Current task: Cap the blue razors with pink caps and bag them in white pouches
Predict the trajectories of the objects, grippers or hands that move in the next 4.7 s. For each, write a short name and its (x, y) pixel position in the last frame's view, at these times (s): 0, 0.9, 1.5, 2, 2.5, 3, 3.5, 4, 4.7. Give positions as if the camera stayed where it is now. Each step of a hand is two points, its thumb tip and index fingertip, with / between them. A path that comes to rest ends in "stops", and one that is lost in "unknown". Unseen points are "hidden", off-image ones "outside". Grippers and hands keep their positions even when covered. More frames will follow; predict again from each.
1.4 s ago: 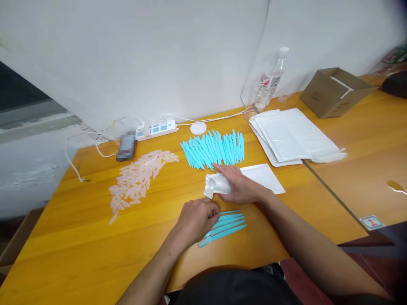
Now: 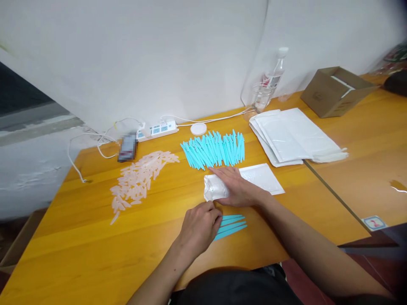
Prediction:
blue razor with cap: hidden (195, 184) (207, 194) hidden hidden hidden hidden hidden hidden
blue razor with cap: (226, 219) (226, 219) (226, 219) (226, 219) (226, 219) (217, 210) (179, 188) hidden hidden
blue razor with cap: (225, 227) (225, 227) (225, 227) (225, 227) (225, 227) (225, 227) (225, 227) (225, 227) (207, 206)
left hand: (220, 217)/(221, 219) (189, 185)/(184, 179) (204, 198)/(209, 189) (207, 196)/(208, 201) (211, 204)/(212, 208) (212, 214)/(213, 211) (175, 183)/(160, 173) (209, 192)/(211, 191) (204, 212)/(204, 204)

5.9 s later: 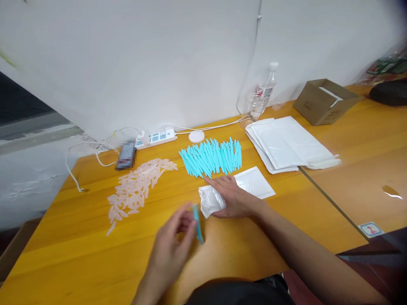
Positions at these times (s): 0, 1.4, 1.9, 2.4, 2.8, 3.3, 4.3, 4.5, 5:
white padded pouch: (238, 186) (247, 171) (245, 174) (276, 142) stops
blue razor: hidden hidden hidden hidden hidden (223, 167) (197, 200) (198, 199) (199, 196)
translucent pink cap: hidden hidden hidden hidden hidden hidden (146, 201) (154, 204) (182, 199)
left hand: (196, 223)/(196, 212) (207, 222)/(189, 194) (235, 212)/(236, 189) (228, 221)/(228, 202) (227, 223)/(232, 210) (211, 218)/(216, 210) (146, 205)/(149, 205) (157, 206)/(158, 202) (177, 201)/(177, 201)
right hand: (214, 215)/(204, 178) (240, 186)/(233, 136) (235, 193)/(238, 179) (253, 121)/(268, 116) (253, 131)/(265, 130) (219, 160)/(223, 160) (203, 200)/(200, 201) (203, 200)/(201, 199) (206, 197)/(202, 196)

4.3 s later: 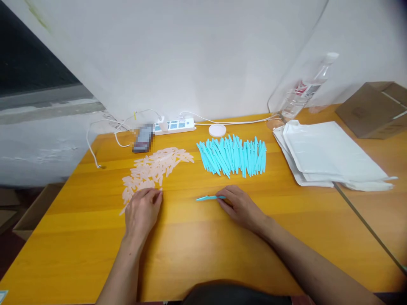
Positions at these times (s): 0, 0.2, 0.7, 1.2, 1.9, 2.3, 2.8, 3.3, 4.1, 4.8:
blue razor: (212, 197) (214, 196) (216, 192) (218, 192) (217, 198) (222, 202) stops
blue razor: hidden hidden hidden hidden hidden hidden (226, 161) (221, 188) (217, 184) (217, 187)
translucent pink cap: (160, 188) (168, 193) (197, 194) (195, 194) (205, 201) stops
translucent pink cap: hidden hidden hidden hidden hidden hidden hidden (190, 186) (201, 187) (202, 189)
left hand: (160, 193)/(161, 193) (171, 196)/(172, 192) (193, 196)/(191, 195) (193, 195)/(191, 195) (206, 205)/(211, 199) (188, 200)/(190, 192) (148, 201)/(152, 196) (188, 188)/(188, 186) (196, 187)/(195, 186) (199, 190)/(197, 189)
right hand: (220, 200)/(216, 199) (220, 199)/(217, 198) (223, 196)/(219, 195) (224, 196)/(220, 195) (221, 200)/(219, 201) (226, 170)/(227, 169) (227, 159)/(227, 162) (238, 185)/(233, 186) (236, 185)/(232, 186) (234, 187)/(230, 189)

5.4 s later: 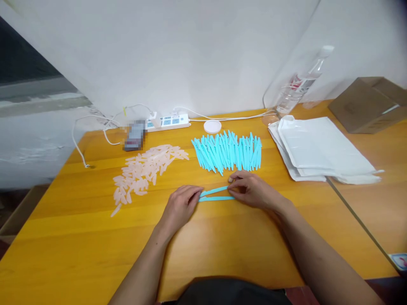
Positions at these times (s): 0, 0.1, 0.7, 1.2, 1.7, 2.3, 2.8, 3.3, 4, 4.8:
blue razor: (215, 191) (215, 191) (217, 198) (219, 195) (218, 198) stops
blue razor: hidden hidden hidden hidden (228, 160) (228, 157) (212, 169) (212, 181) (211, 176) (211, 180)
translucent pink cap: hidden hidden hidden hidden hidden hidden hidden (162, 175) (185, 180) (198, 184)
left hand: (200, 194)/(205, 191) (202, 195)/(206, 191) (202, 198)/(204, 197) (207, 206)/(211, 197) (183, 192)/(185, 184) (149, 188)/(149, 184) (159, 182)/(160, 182) (166, 181)/(168, 180) (182, 181)/(184, 182) (194, 185)/(196, 191)
right hand: (231, 190)/(228, 192) (231, 190)/(227, 192) (231, 196)/(232, 201) (230, 184)/(231, 186) (227, 155)/(229, 155) (228, 153)/(229, 154) (228, 174)/(225, 178) (228, 184)/(225, 187) (228, 177)/(226, 177) (226, 184)/(224, 185)

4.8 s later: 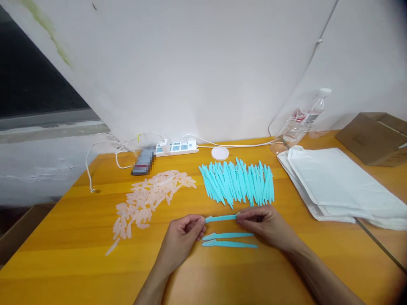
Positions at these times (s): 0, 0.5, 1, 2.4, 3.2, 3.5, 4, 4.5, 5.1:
blue razor: (223, 218) (234, 246) stops
blue razor: hidden hidden (230, 193) (225, 219) (227, 238) (233, 241) stops
blue razor: hidden hidden hidden hidden hidden hidden (219, 187) (228, 195) (223, 213)
translucent pink cap: (207, 219) (212, 245) stops
translucent pink cap: hidden hidden hidden (203, 219) (211, 241) stops
translucent pink cap: hidden hidden hidden hidden hidden hidden (166, 199) (184, 207) (204, 213)
left hand: (203, 221)/(205, 228) (213, 258)/(214, 244) (192, 239)/(194, 224) (201, 219)/(201, 220) (217, 248)/(221, 237) (216, 268)/(224, 256) (165, 206)/(169, 200) (184, 210)/(185, 208) (201, 222)/(203, 217)
right hand: (240, 223)/(237, 222) (249, 214)/(256, 226) (226, 192)/(229, 191) (233, 225)/(234, 227) (233, 245)/(234, 241) (246, 208)/(251, 217) (216, 190)/(220, 188) (239, 203)/(232, 200) (233, 216)/(225, 215)

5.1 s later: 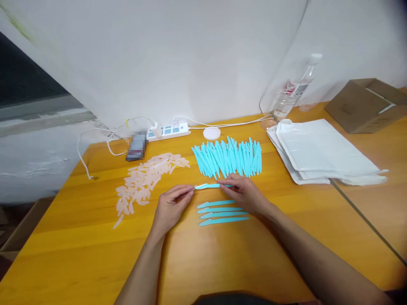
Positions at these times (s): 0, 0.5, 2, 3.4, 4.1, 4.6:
blue razor: (214, 186) (216, 185) (223, 208) stops
blue razor: hidden hidden (219, 164) (218, 198) (220, 202) (220, 202)
translucent pink cap: (197, 187) (200, 188) (204, 209) stops
translucent pink cap: hidden hidden (147, 196) (202, 201) (203, 205) (203, 205)
left hand: (193, 194)/(196, 189) (195, 194)/(197, 190) (143, 203)/(146, 198) (199, 207)/(204, 202) (177, 234)/(179, 222) (131, 216)/(130, 212)
right hand: (223, 186)/(215, 186) (223, 186)/(218, 188) (219, 165)/(219, 166) (226, 201)/(239, 207) (241, 173)/(246, 181) (227, 161)/(230, 162)

